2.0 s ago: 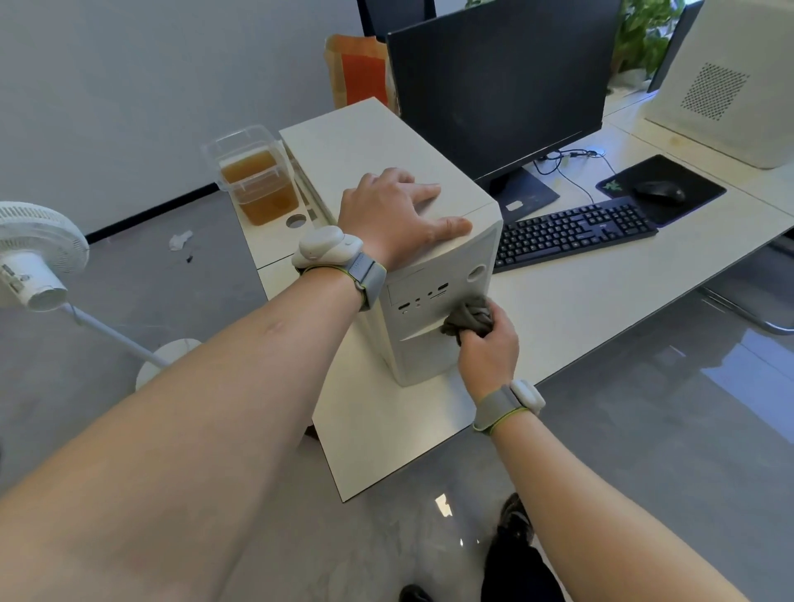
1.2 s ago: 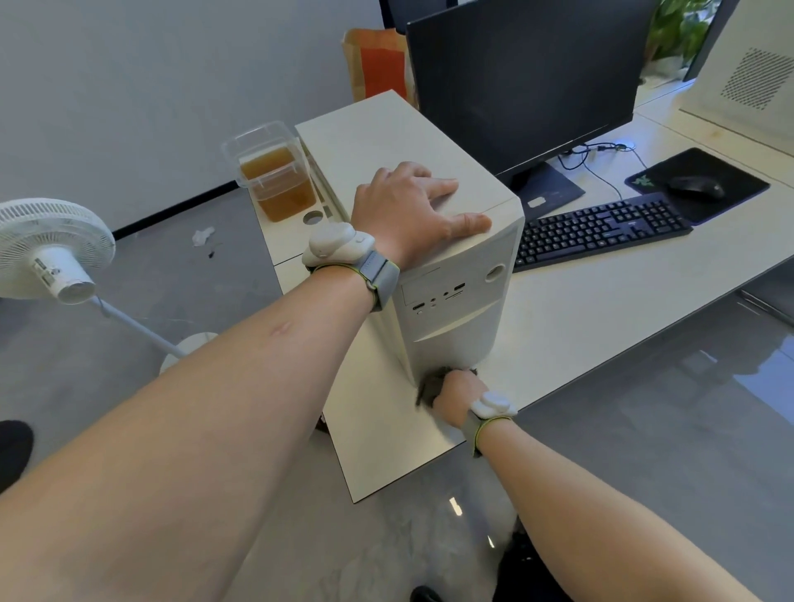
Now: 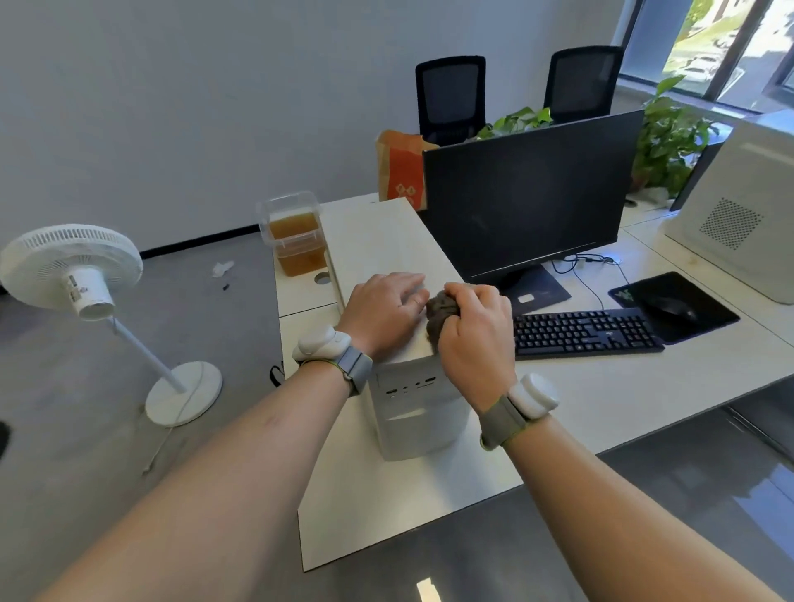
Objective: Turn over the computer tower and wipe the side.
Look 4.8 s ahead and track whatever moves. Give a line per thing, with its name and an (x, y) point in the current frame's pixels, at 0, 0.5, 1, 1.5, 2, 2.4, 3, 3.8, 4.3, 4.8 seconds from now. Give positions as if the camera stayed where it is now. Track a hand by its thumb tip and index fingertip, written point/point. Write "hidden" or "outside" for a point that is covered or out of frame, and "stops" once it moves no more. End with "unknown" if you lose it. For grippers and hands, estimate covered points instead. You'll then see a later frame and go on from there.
white computer tower: (395, 317) (397, 315) (378, 313) (380, 302) (393, 303) (405, 317) (413, 332) (405, 330) stops
dark gray cleaning cloth: (440, 313) (405, 274) (370, 230) (412, 278) (437, 275) (454, 257) (466, 252) (502, 346) (473, 340) (491, 337)
left hand: (423, 289)/(425, 277) (385, 253)/(391, 270) (312, 228)/(329, 229) (375, 235)/(349, 212) (384, 243)/(353, 231) (366, 266)/(326, 255) (365, 290)/(326, 255) (375, 282)/(380, 266) stops
right hand: (457, 314)/(449, 293) (384, 308)/(384, 288) (350, 258)/(351, 245) (382, 310)/(393, 296) (424, 304)/(422, 285) (461, 280)/(445, 266) (472, 264)/(459, 260) (513, 334)/(524, 325) (479, 325)/(481, 316) (509, 317)/(503, 314)

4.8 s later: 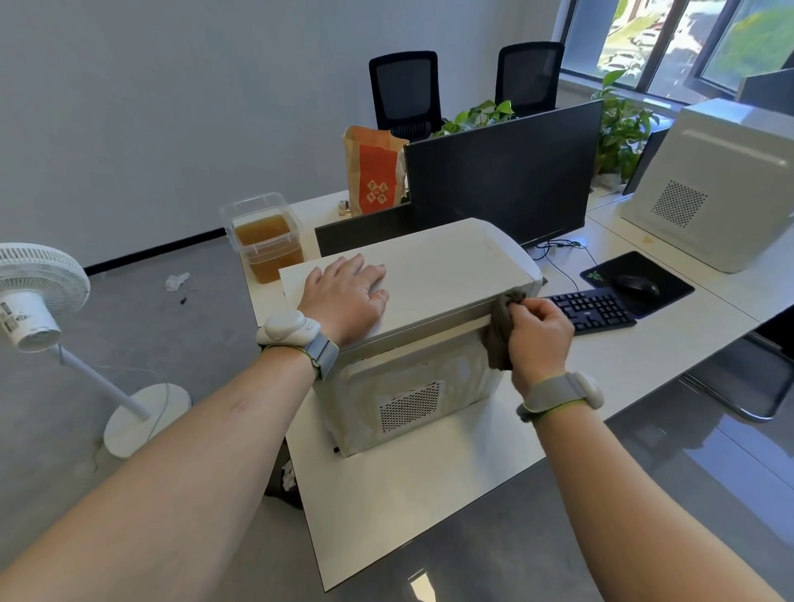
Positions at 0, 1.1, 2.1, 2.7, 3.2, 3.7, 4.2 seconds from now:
dark gray cleaning cloth: (501, 328) (469, 348) (456, 347) (435, 363) (497, 336) (466, 322) (404, 363)
right hand: (516, 307)/(511, 305) (479, 324)/(470, 319) (458, 322)/(464, 315) (433, 342)/(429, 332) (499, 317)/(498, 313) (463, 306)/(465, 306) (388, 357)/(402, 346)

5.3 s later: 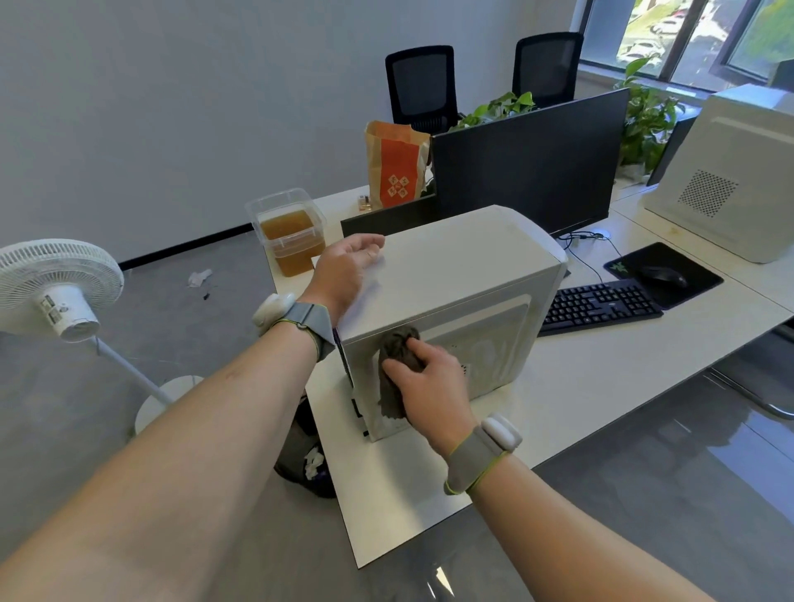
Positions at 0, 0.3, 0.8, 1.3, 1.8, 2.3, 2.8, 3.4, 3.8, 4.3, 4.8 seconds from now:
dark gray cleaning cloth: (396, 366) (356, 383) (370, 338) (353, 327) (440, 341) (356, 375) (453, 326) (530, 322) (534, 321) (525, 350) (543, 329)
left hand: (373, 249)/(387, 243) (358, 259)/(370, 266) (350, 268)/(351, 273) (351, 269)/(353, 274) (399, 268)/(405, 269) (400, 266)/(408, 273) (419, 273)/(420, 260) (443, 262)/(425, 264) (444, 263)/(447, 251) (467, 254)/(448, 260) (465, 254)/(452, 249)
right hand: (385, 356)/(396, 343) (344, 380)/(366, 360) (370, 356)/(372, 325) (367, 340)/(344, 324) (444, 334)/(461, 312) (359, 385)/(361, 361) (450, 317)/(467, 302) (531, 298)/(527, 302) (533, 306)/(531, 307) (533, 326)/(528, 328) (550, 310)/(548, 310)

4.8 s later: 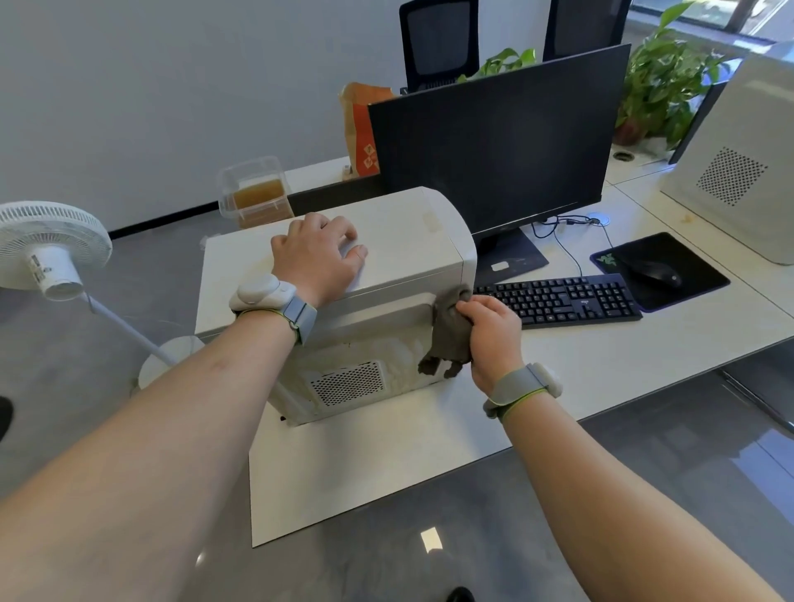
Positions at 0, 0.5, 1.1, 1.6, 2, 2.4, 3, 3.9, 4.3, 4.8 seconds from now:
white computer tower: (345, 302) (345, 302) (347, 301) (347, 302) (348, 301) (342, 303) (336, 305) (328, 307) stops
dark gray cleaning cloth: (449, 331) (455, 328) (422, 332) (380, 362) (404, 327) (367, 349) (336, 368) (289, 389) (355, 369) (392, 343)
left hand: (360, 244)/(353, 237) (362, 244)/(354, 240) (361, 242)/(354, 240) (361, 242)/(355, 239) (354, 232)/(353, 241) (327, 242)/(340, 236) (318, 262)/(343, 246) stops
right hand: (460, 310)/(457, 310) (462, 322)/(467, 314) (414, 328)/(427, 316) (376, 343)/(384, 330) (404, 322)/(414, 310) (360, 343)/(369, 328) (336, 351)/(337, 346) (291, 361)/(292, 367) (378, 338)/(382, 330) (380, 337)/(413, 317)

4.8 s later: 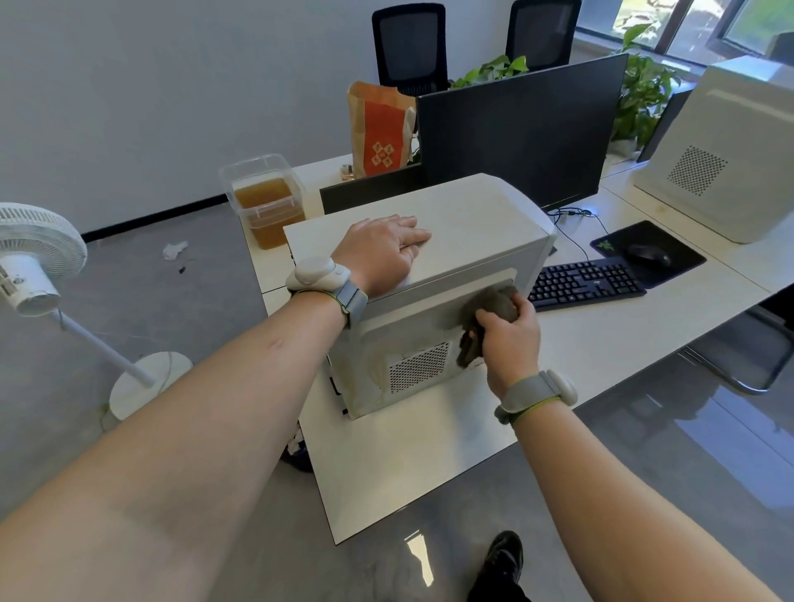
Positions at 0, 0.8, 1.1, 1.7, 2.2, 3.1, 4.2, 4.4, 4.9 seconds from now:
dark gray cleaning cloth: (484, 319) (401, 354) (380, 376) (347, 381) (355, 431) (353, 437) (364, 352) (360, 354) (367, 374)
left hand: (414, 241)/(429, 228) (366, 243)/(378, 244) (363, 242)/(376, 242) (355, 241)/(376, 239) stops
right hand: (475, 313)/(500, 293) (409, 318)/(406, 335) (379, 348)/(387, 349) (346, 352)/(362, 363) (356, 398)/(359, 407) (350, 415)/(353, 413) (353, 350)/(361, 334) (371, 331)/(374, 317) (371, 369)/(373, 354)

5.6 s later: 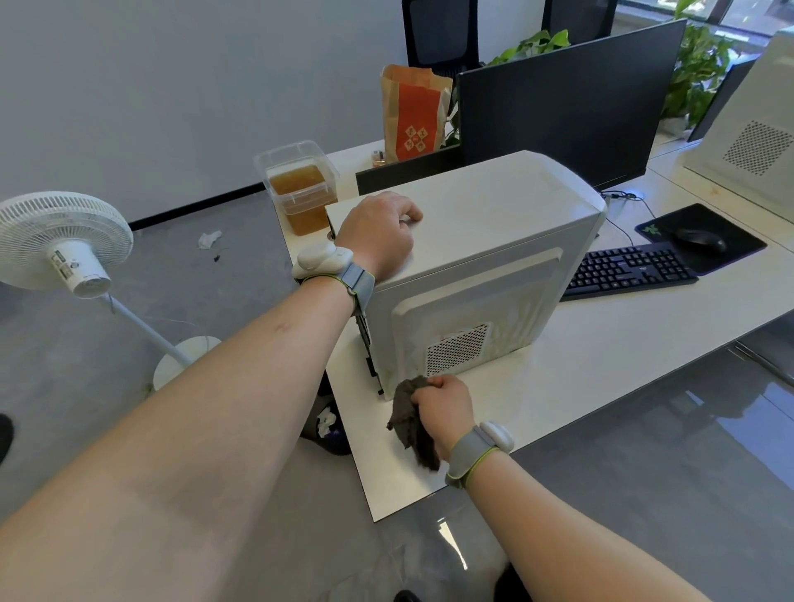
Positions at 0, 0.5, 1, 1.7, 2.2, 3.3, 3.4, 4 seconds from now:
dark gray cleaning cloth: (411, 420) (385, 393) (385, 372) (388, 427) (386, 421) (402, 415) (410, 409) (402, 373)
right hand: (419, 400)/(415, 390) (397, 389)/(394, 372) (408, 371)/(401, 363) (394, 400)/(416, 399) (393, 412)/(397, 410) (411, 398)/(410, 399) (415, 393)/(415, 393) (416, 358)/(413, 352)

